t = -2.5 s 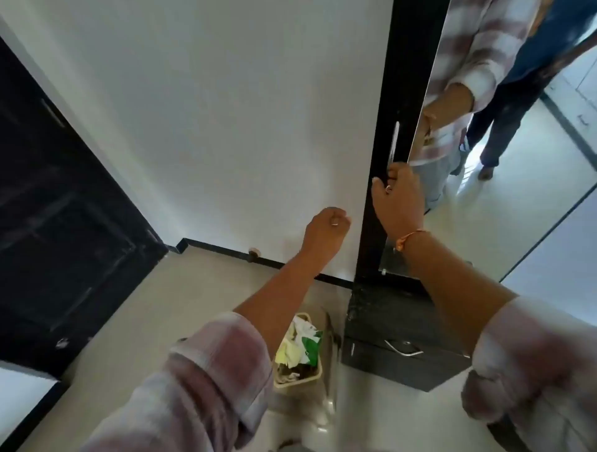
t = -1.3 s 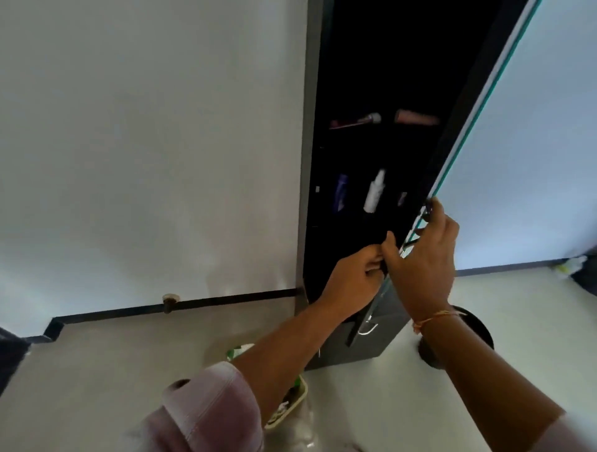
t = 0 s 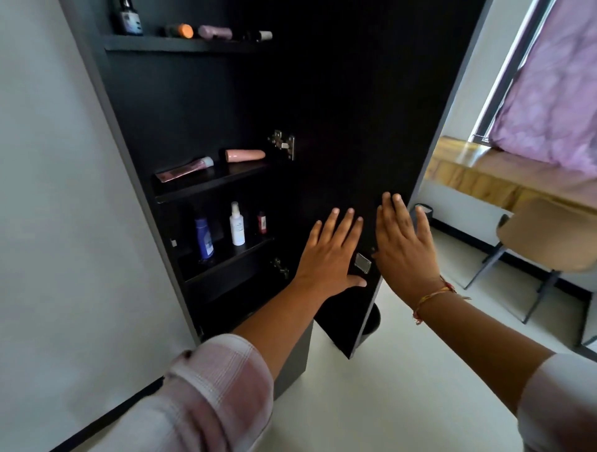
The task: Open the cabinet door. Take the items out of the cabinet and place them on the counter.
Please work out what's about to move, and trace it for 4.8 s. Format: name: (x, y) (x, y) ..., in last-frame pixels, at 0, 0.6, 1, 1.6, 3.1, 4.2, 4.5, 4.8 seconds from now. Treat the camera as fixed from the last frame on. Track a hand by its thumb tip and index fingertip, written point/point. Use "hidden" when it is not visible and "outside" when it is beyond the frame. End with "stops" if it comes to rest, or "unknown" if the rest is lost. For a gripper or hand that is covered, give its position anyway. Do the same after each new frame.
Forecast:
black mirrored cabinet door: (373, 149) (329, 173) stops
blue bottle: (204, 239) (204, 239) (204, 239) (204, 239) (205, 228) (217, 332) stops
white spray bottle: (237, 226) (237, 226) (237, 226) (237, 226) (236, 222) (236, 306) (234, 314) (233, 315)
left hand: (365, 283)/(357, 218) (358, 262)/(339, 205) (334, 256)/(309, 205) (248, 268)/(210, 233) (208, 225)/(204, 216) (212, 321)/(210, 315) (210, 317)/(210, 312) (214, 315)/(211, 309)
right hand: (381, 243)/(387, 204) (355, 234)/(372, 191) (333, 227)/(350, 187) (255, 246)/(272, 212) (228, 214)/(231, 210) (235, 297)/(235, 293) (232, 302)/(232, 301) (229, 306)/(230, 302)

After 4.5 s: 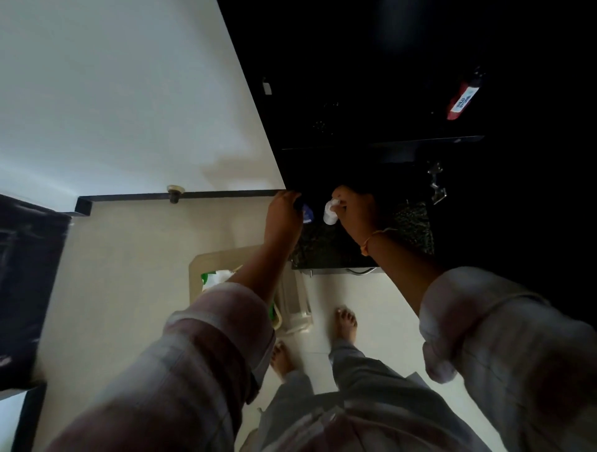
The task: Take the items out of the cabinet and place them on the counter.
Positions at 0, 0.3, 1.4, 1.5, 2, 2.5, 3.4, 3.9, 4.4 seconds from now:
small red bottle with black cap: (464, 99) (464, 99) (464, 99) (458, 103) (432, 120) (406, 138) (333, 231) stops
left hand: (299, 205)/(303, 197) (305, 205)/(306, 193) (368, 161)/(361, 129) (382, 151)/(375, 116) (383, 149)/(371, 115) (348, 177)/(341, 152) (311, 254)/(305, 235) stops
right hand: (333, 202)/(335, 198) (328, 204)/(333, 197) (402, 135)/(418, 118) (432, 117)/(462, 94) (455, 103)/(467, 67) (397, 142)/(416, 125) (329, 235)/(335, 222) (327, 238)/(333, 223) (328, 244)/(335, 224)

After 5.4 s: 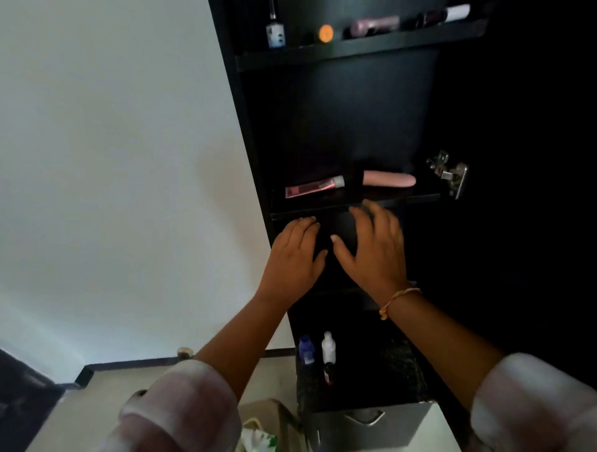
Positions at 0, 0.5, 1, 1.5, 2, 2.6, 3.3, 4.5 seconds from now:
pink tube with white cap: (314, 187) (326, 186) (329, 190) (316, 180) (301, 312) (308, 391) (314, 385) (317, 379)
peach cosmetic bottle: (388, 179) (374, 178) (369, 181) (360, 181) (338, 291) (338, 367) (344, 375) (333, 370)
left hand: (324, 252)/(316, 228) (327, 191)/(315, 178) (324, 194)/(317, 191) (311, 184)/(310, 179) (294, 309)/(296, 305) (307, 388)/(306, 390) (313, 387)/(311, 386) (319, 374)/(304, 363)
right hand: (337, 239)/(354, 213) (366, 192)/(381, 179) (380, 189)/(378, 181) (358, 188)/(362, 179) (332, 289)/(339, 285) (336, 368)/(340, 369) (341, 376)/(347, 372) (332, 368)/(343, 358)

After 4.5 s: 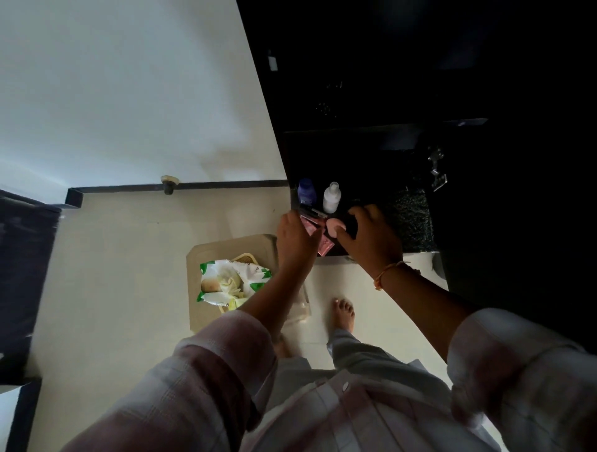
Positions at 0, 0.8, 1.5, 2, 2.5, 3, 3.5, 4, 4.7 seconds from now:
nail polish bottle with black cap: hidden hidden hidden hidden hidden (330, 160) (302, 237) (317, 236) (338, 249)
small vial with orange cap: hidden hidden hidden hidden hidden (394, 153) (368, 219) (355, 214) (349, 216)

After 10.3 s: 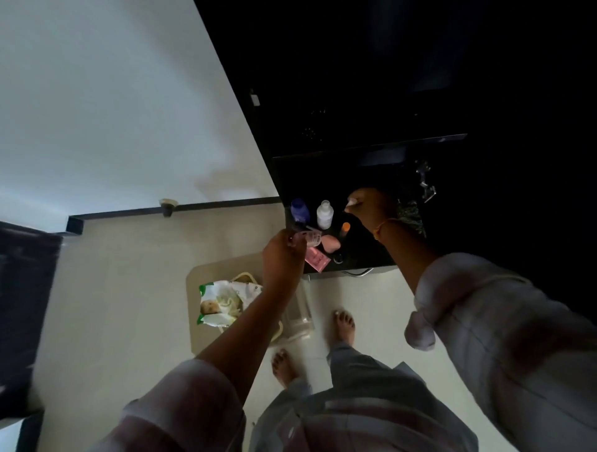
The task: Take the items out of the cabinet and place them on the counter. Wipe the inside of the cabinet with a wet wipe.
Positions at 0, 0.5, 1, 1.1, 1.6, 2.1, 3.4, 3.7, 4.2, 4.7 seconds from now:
small pale pink bottle: (307, 239) (305, 241) (298, 246) (298, 246) (303, 256) (308, 252) stops
dark lip gloss with white cap: (353, 204) (338, 212) stops
left hand: (298, 233)/(299, 237) (294, 236)/(296, 241) (291, 246)/(296, 256) (293, 246)/(297, 256) (298, 256)/(303, 264) (302, 256)/(306, 260) (290, 297)/(292, 304) (249, 335)/(250, 336) (244, 340)/(240, 329) (225, 336)/(224, 331)
right hand: (347, 209)/(350, 207) (337, 218)/(339, 220) (334, 216)/(339, 222) (337, 214)/(339, 220) (350, 210)/(352, 208) (355, 247)/(354, 256) (348, 282)/(348, 291) (289, 323)/(290, 329) (263, 335)/(268, 336) (258, 336)/(262, 330)

